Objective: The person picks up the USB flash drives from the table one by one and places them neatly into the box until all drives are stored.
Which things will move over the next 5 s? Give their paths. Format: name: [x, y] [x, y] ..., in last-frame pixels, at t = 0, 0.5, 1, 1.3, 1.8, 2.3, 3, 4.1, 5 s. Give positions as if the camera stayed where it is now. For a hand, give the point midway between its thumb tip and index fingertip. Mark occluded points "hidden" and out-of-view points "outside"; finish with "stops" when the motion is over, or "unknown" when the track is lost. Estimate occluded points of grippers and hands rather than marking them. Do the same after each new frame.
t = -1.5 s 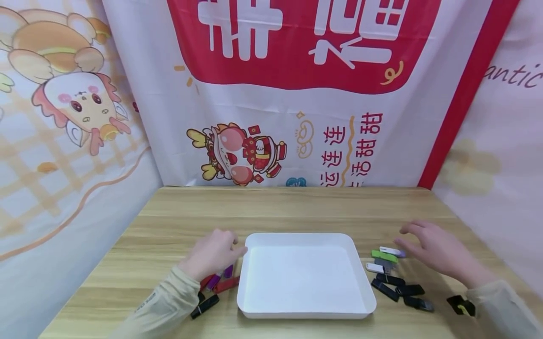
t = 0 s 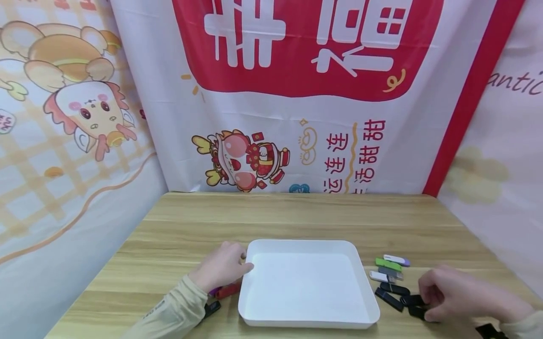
black USB drive with clear cap: [418, 313] [420, 314] [419, 313] [417, 305] [408, 290] [384, 262] [341, 248] [338, 253] [334, 256]
right hand: [421, 310] [426, 315] [426, 314] [424, 309] [413, 295] [384, 267] [342, 253] [340, 255] [336, 254]

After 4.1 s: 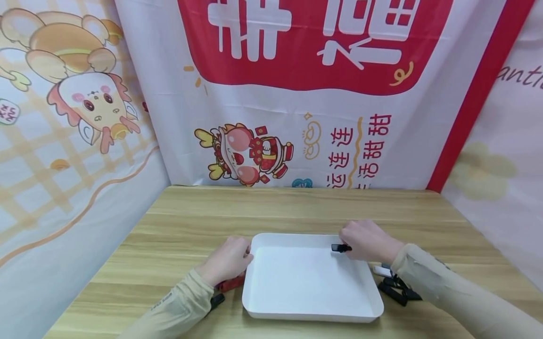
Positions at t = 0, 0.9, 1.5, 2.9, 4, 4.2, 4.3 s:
right hand: [344, 250] [339, 249] [341, 249] [403, 267] [417, 286] [419, 290] [420, 292]

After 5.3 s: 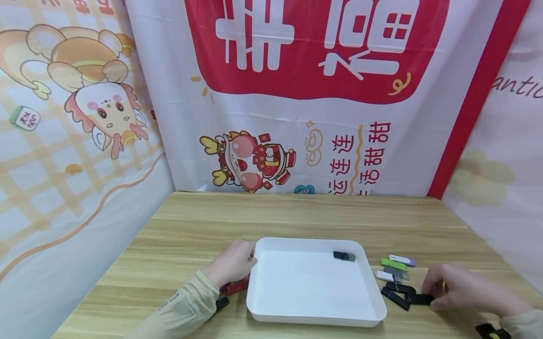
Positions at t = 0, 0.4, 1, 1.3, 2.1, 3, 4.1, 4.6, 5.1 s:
black USB drive: [420, 299] [420, 300] [420, 301] [420, 297] [420, 295] [408, 283] [367, 257] [351, 255] [345, 258]
right hand: [422, 300] [421, 300] [421, 300] [421, 298] [421, 296] [411, 284] [370, 260] [352, 258] [347, 260]

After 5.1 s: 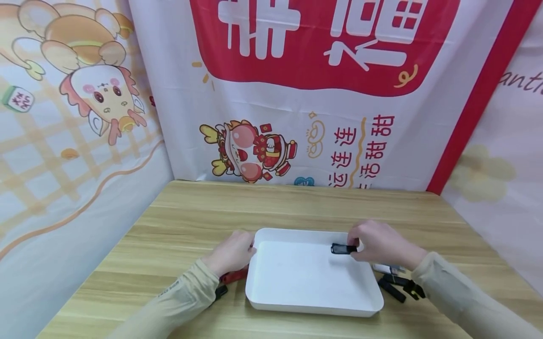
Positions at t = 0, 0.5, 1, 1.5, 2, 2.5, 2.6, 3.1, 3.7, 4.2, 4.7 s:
right hand: [346, 252] [346, 256] [348, 258] [347, 257] [347, 255] [348, 254] [348, 254] [347, 251] [347, 245] [367, 247] [382, 268]

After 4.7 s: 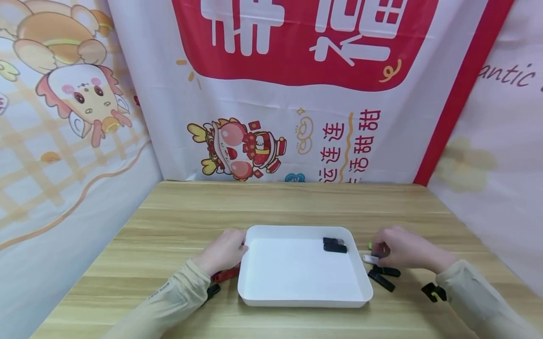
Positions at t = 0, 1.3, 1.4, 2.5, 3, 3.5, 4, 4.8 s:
black USB drive: [387, 271] [381, 270] [381, 270] [382, 270] [380, 257] [373, 244] [370, 236] [349, 238]
right hand: [371, 259] [374, 270] [375, 271] [376, 272] [374, 259] [367, 247] [361, 238] [339, 240]

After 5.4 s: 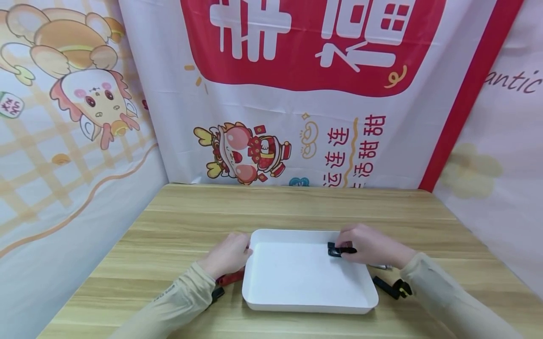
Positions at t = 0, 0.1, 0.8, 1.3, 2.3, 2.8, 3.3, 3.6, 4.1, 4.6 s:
black USB drive: [345, 250] [344, 251] [341, 257] stops
right hand: [335, 251] [333, 252] [333, 258] [334, 260] [343, 254] [365, 260] [392, 263] [392, 270] [386, 270] [383, 276]

